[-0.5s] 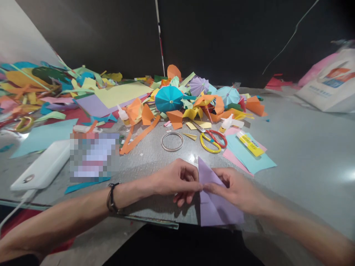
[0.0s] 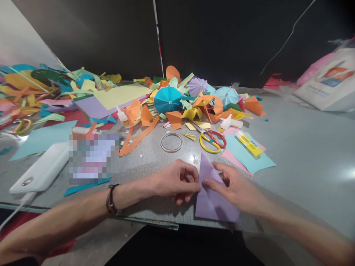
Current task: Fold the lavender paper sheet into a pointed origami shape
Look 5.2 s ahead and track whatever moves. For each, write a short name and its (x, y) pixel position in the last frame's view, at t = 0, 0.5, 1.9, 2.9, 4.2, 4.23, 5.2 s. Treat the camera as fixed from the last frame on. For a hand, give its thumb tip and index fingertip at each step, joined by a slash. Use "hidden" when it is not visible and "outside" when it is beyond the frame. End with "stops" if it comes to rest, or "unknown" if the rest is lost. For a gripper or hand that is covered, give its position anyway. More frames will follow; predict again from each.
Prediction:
lavender folded paper sheet: (214, 198) (214, 200) (207, 217) (208, 217) (206, 217) stops
left hand: (206, 191)/(196, 190) (209, 192)/(194, 196) (196, 214)/(187, 208) (200, 213)/(190, 209) (208, 198)/(190, 205) (208, 198)/(189, 204) (207, 202)/(188, 204)
right hand: (203, 179)/(207, 180) (200, 180)/(209, 185) (210, 175)/(210, 182) (209, 176)/(205, 177) (209, 175)/(204, 179) stops

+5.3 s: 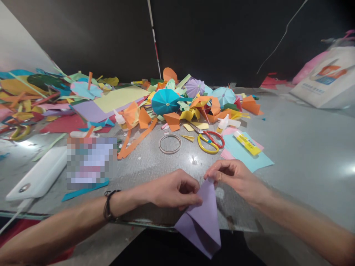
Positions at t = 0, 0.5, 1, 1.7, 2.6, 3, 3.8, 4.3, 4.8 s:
lavender folded paper sheet: (203, 219) (204, 223) (204, 229) (207, 225) (205, 224) (203, 224) (200, 224) (200, 214) (200, 208)
left hand: (206, 203)/(186, 206) (209, 207)/(187, 208) (208, 215)/(188, 214) (209, 209)/(193, 210) (206, 199)/(191, 208) (206, 200)/(190, 209) (207, 198)/(188, 206) (203, 186)/(190, 197) (203, 182)/(187, 194)
right hand: (206, 173)/(208, 178) (214, 168)/(214, 183) (211, 177)/(217, 187) (210, 179)/(219, 194) (204, 180)/(214, 194) (204, 184)/(215, 197) (204, 198)/(220, 209) (202, 190)/(212, 205) (202, 190)/(219, 201)

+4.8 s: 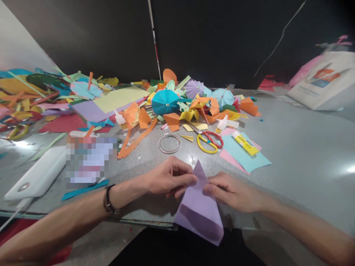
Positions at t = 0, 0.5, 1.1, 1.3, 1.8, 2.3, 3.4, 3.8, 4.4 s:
lavender folded paper sheet: (199, 205) (199, 206) (198, 203) (199, 200) (204, 192) (203, 190) (204, 204) (203, 203) (200, 200)
left hand: (202, 180)/(187, 193) (200, 179)/(184, 191) (197, 172)/(180, 185) (197, 170)/(183, 183) (201, 183)/(187, 189) (201, 181)/(187, 189) (199, 189)/(186, 195) (197, 187)/(185, 193) (195, 185)/(182, 191)
right hand: (202, 189)/(218, 199) (202, 193)/(222, 201) (203, 196)/(224, 201) (204, 192)/(225, 199) (208, 184)/(228, 192) (208, 185)/(228, 191) (209, 194)/(230, 207) (210, 196)/(233, 207) (208, 204)/(230, 208)

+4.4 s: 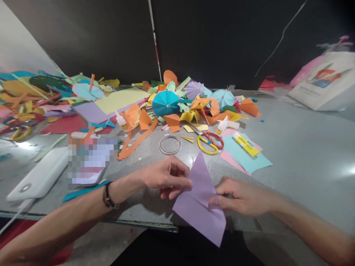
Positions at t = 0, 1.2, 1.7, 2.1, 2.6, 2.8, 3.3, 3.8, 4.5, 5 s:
lavender folded paper sheet: (201, 201) (200, 199) (201, 195) (204, 202) (206, 205) (207, 197) (206, 190) stops
left hand: (196, 186)/(182, 192) (195, 181)/(183, 187) (196, 182)/(184, 186) (198, 190)/(183, 195) (203, 192)/(187, 198) (203, 192)/(189, 196) (204, 186)/(191, 190) (202, 178)/(190, 188) (200, 179)/(182, 190) (197, 177)/(178, 188)
right hand: (208, 206)/(230, 209) (211, 210)/(227, 221) (213, 213)/(231, 215) (214, 209)/(232, 210) (211, 199)/(232, 202) (210, 192)/(224, 200) (206, 186)/(210, 194) (207, 186)/(210, 193) (215, 196)/(233, 200) (220, 205)/(239, 205)

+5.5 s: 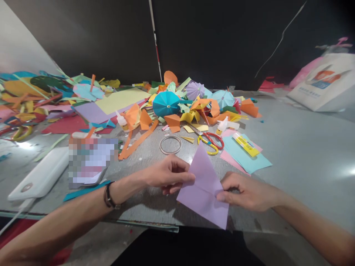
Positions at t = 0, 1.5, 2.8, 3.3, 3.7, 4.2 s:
lavender folded paper sheet: (204, 188) (207, 202) (211, 213) (212, 218) (212, 223) (209, 230)
left hand: (199, 178)/(183, 185) (202, 189)/(188, 198) (206, 197)/(190, 207) (207, 205)/(188, 212) (207, 214)/(187, 217) (208, 221)/(183, 221)
right hand: (215, 201)/(237, 201) (216, 197)/(241, 200) (214, 193)/(239, 198) (213, 188)/(238, 195) (213, 188)/(238, 195) (214, 177)/(235, 191)

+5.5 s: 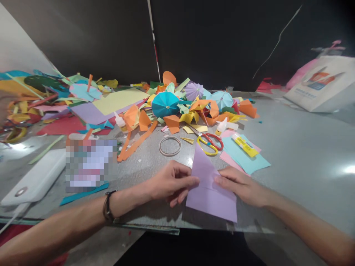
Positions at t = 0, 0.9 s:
lavender folded paper sheet: (209, 188) (206, 166)
left hand: (203, 182)/(187, 192) (197, 170)/(188, 182)
right hand: (212, 178)/(228, 190) (221, 156)/(224, 168)

